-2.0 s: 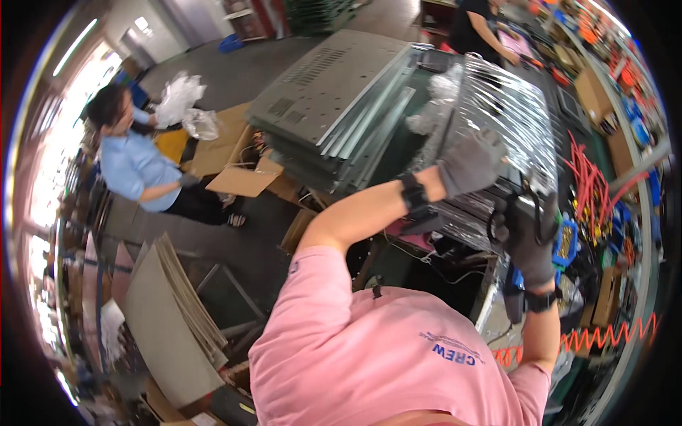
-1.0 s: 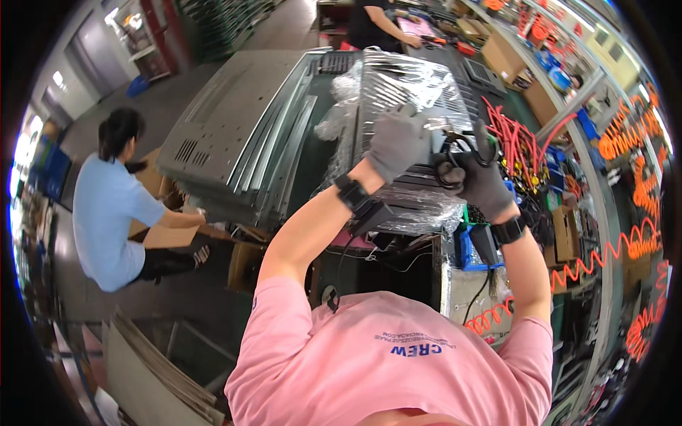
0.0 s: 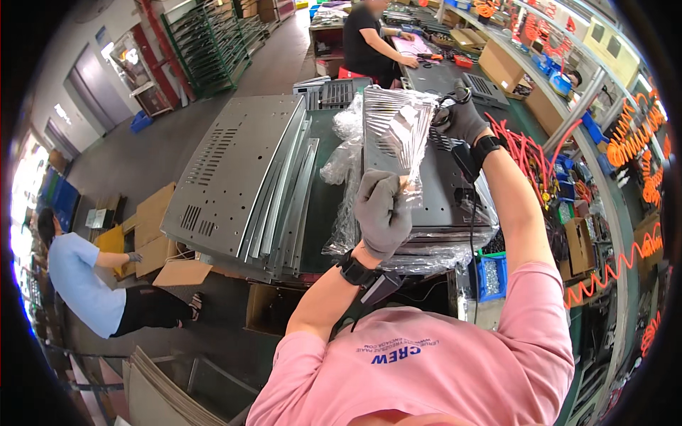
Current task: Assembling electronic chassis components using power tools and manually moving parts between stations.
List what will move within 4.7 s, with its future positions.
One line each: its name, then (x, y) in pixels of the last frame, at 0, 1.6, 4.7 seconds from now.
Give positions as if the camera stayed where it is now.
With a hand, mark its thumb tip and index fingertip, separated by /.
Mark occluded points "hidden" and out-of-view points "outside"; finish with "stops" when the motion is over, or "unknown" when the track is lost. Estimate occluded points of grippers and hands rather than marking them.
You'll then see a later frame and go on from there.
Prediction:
clear plastic wrap: (400, 133) (349, 141) hidden
red and silver pneumatic screwdriver: hidden (514, 372) outside
orange coiled air hose: (602, 277) (602, 277) (571, 367)
left hand: (402, 190)/(400, 186) (334, 295)/(339, 299) (601, 321)/(632, 313)
right hand: (461, 79)/(443, 104) (313, 235)/(325, 228) outside/(506, 419)

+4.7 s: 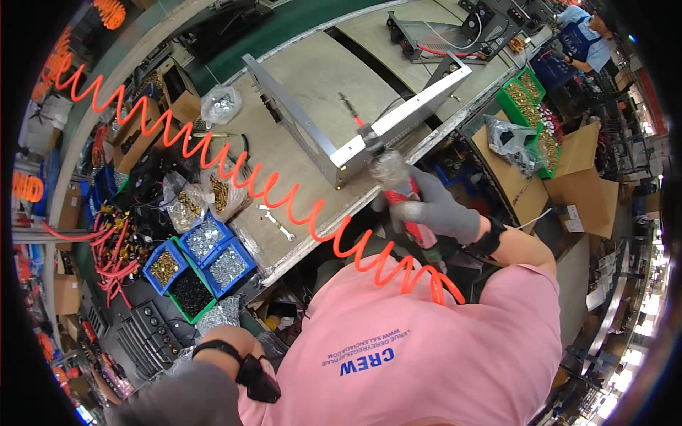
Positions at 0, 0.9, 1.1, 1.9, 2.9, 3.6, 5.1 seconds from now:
red and silver pneumatic screwdriver: (396, 183) (537, 218) (534, 245) (519, 261) (451, 178) (430, 170) (439, 163)
orange coiled air hose: (240, 170) (409, 138) (405, 129) (389, 137) (338, 185) (269, 160) (264, 144)
right hand: (399, 212)/(378, 178) (527, 224)/(532, 213) (526, 249)/(532, 239) (512, 263)/(519, 256) (444, 199)/(441, 170) (423, 192)/(424, 163) (433, 181)/(429, 158)

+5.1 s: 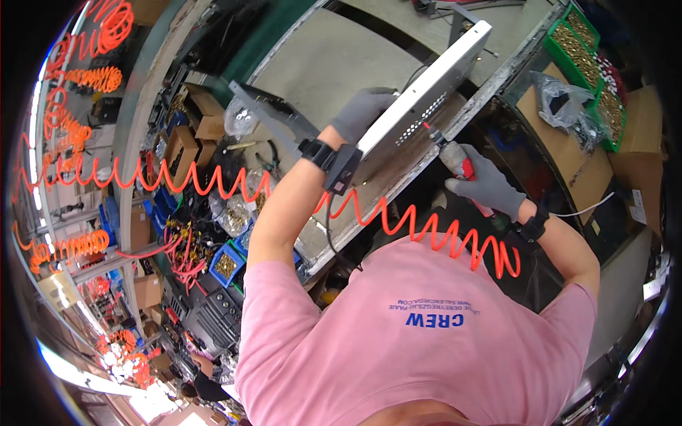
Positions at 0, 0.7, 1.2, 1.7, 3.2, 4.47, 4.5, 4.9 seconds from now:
red and silver pneumatic screwdriver: (458, 163) (454, 161) (456, 160) (455, 164) (463, 170) (398, 221) (398, 221) (408, 227)
orange coiled air hose: (256, 187) (259, 181) (247, 181) (252, 185) (238, 179) (259, 201) (260, 199) (260, 184)
left hand: (399, 100)/(407, 104) (398, 103)/(404, 106) (400, 103)/(406, 105) (402, 106)/(407, 110) (289, 95)/(291, 92) (347, 210)/(349, 204) (358, 208)/(361, 204) (354, 195)/(363, 198)
right hand: (453, 184)/(455, 149) (453, 184)/(454, 154) (456, 184)/(456, 152) (453, 186)/(455, 155) (461, 192)/(460, 161) (401, 245)/(400, 209) (399, 245)/(398, 209) (412, 250)/(410, 214)

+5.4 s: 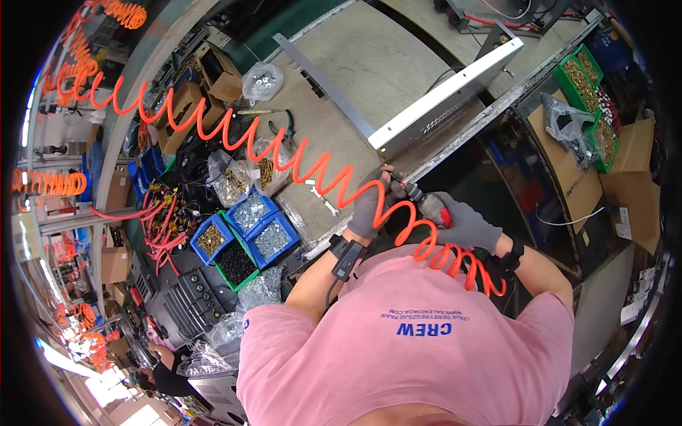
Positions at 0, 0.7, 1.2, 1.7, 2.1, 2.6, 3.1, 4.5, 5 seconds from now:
red and silver pneumatic screwdriver: (434, 210) (419, 224) (316, 324) (408, 331) (545, 298) (500, 165) (457, 175) (449, 172) (449, 172)
orange coiled air hose: (275, 151) (279, 143) (375, 147) (410, 96) (484, 84) (315, 114) (251, 145) (253, 130) (257, 124)
left hand: (383, 173)/(392, 169) (340, 174)/(336, 163) (344, 165)/(339, 151) (297, 124)/(293, 108) (285, 73)/(286, 62) (393, 71)/(393, 76) (404, 99)/(404, 108) (403, 106)/(404, 111) (401, 114)/(403, 111)
right hand: (436, 235)/(433, 196) (437, 259)/(424, 174) (421, 301)/(418, 192) (482, 256)/(491, 123) (526, 246)/(528, 115) (499, 192)/(502, 141) (454, 197)/(457, 162) (446, 195)/(450, 159) (445, 193)/(450, 160)

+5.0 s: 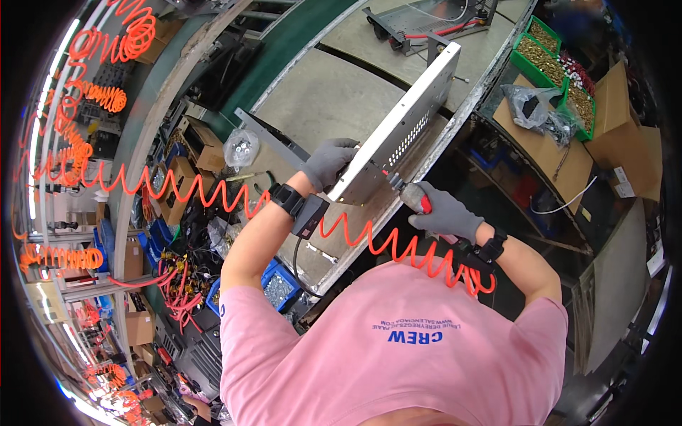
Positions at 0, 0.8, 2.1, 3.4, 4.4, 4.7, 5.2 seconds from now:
red and silver pneumatic screwdriver: (417, 199) (418, 199) (422, 196) (473, 214) (456, 177) (450, 174) (441, 173)
orange coiled air hose: (237, 197) (237, 197) (230, 207) (268, 227) (286, 210) (287, 197) (285, 202)
green-handled pliers: (270, 190) (270, 190) (270, 190) (267, 177) (375, 111) (374, 114) (369, 133)
left hand: (360, 157)/(363, 153) (360, 155)/(365, 152) (365, 163)/(372, 153) (279, 176)/(265, 179) (379, 128)/(388, 122) (379, 131)/(386, 127) (392, 122)/(396, 126)
right hand: (415, 222)/(417, 187) (419, 220)/(419, 192) (423, 216)/(422, 186) (462, 233)/(473, 200) (457, 197)/(457, 170) (452, 195)/(451, 166) (441, 193)/(443, 166)

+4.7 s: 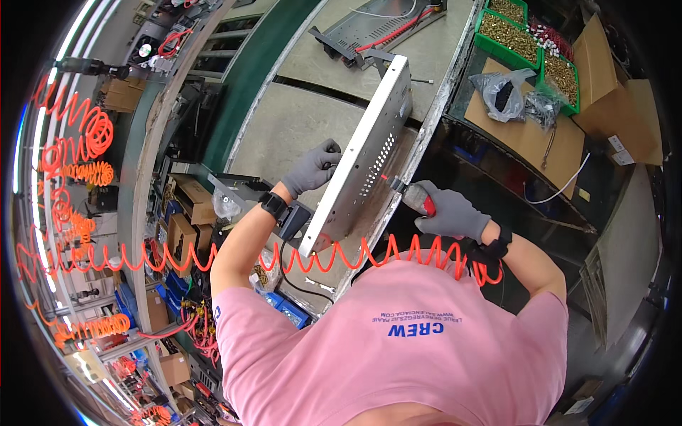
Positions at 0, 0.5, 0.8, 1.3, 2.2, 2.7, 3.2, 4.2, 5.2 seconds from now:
orange coiled air hose: (266, 256) (267, 258) (267, 258) (267, 258) (270, 256) (233, 260) (231, 258) stops
green-handled pliers: (331, 155) (334, 175) (334, 176) (333, 177) (335, 177) (318, 149) (348, 130) (353, 127) (358, 128)
left hand: (342, 169)/(348, 162) (352, 158)/(359, 158) (352, 160)/(359, 158) (352, 160)/(359, 157) (352, 155)/(358, 154) (305, 119)/(313, 117) (348, 100)/(353, 93) (361, 89)/(370, 91) (367, 100)/(371, 108)
right hand: (423, 223)/(421, 190) (412, 223)/(413, 190) (411, 223)/(412, 190) (411, 220)/(411, 187) (411, 220)/(407, 198) (417, 219)/(410, 190) (418, 220)/(410, 197) (415, 220)/(409, 198) (414, 218)/(412, 191)

